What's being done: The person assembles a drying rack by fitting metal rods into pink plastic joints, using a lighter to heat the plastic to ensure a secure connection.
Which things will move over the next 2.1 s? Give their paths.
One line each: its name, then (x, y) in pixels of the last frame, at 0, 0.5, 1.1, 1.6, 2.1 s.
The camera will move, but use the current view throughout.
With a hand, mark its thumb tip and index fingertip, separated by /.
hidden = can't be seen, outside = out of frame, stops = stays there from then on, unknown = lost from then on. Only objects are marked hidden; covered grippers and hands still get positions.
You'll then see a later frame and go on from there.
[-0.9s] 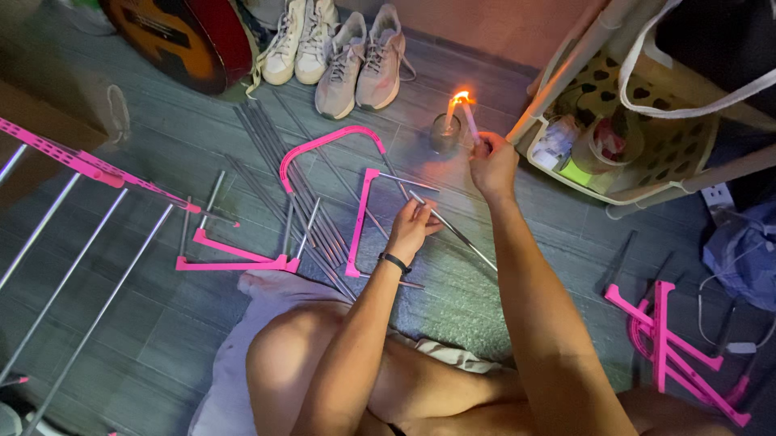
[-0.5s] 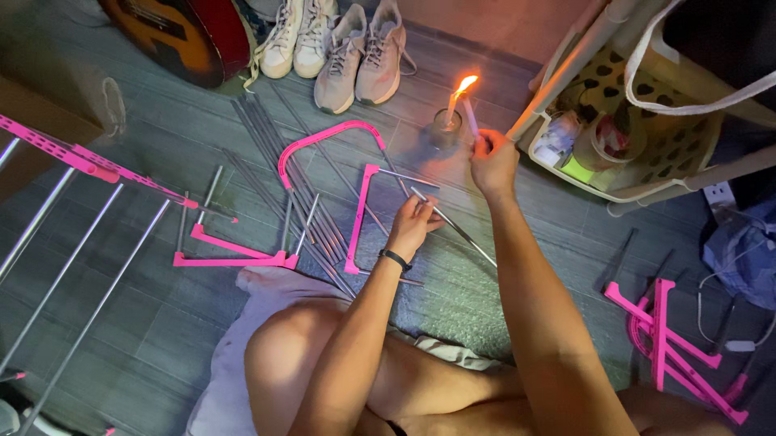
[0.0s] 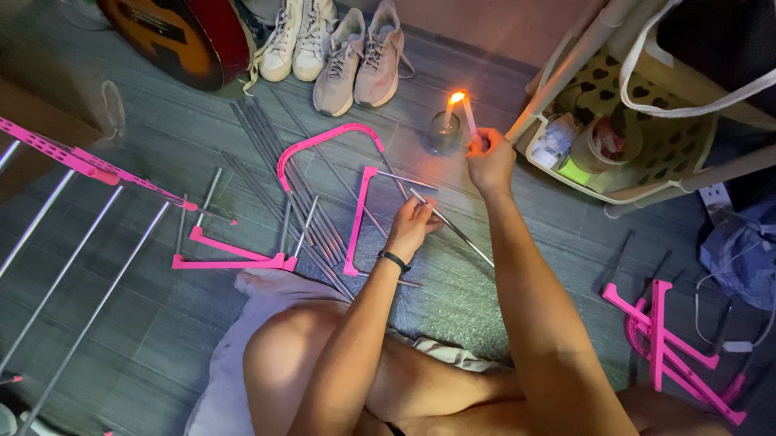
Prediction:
translucent glue stick: (470, 119) (470, 120) (473, 119) (472, 120) (466, 179)
silver metal rod: (453, 228) (454, 227) (456, 229) (456, 228) (476, 227)
left hand: (430, 205)/(435, 205) (431, 206)/(436, 205) (433, 207)/(438, 207) (434, 205)/(439, 204) (453, 205)/(459, 200)
right hand: (475, 134)/(473, 135) (476, 137)/(473, 136) (477, 134)/(474, 136) (478, 135)/(474, 135) (480, 195)/(481, 191)

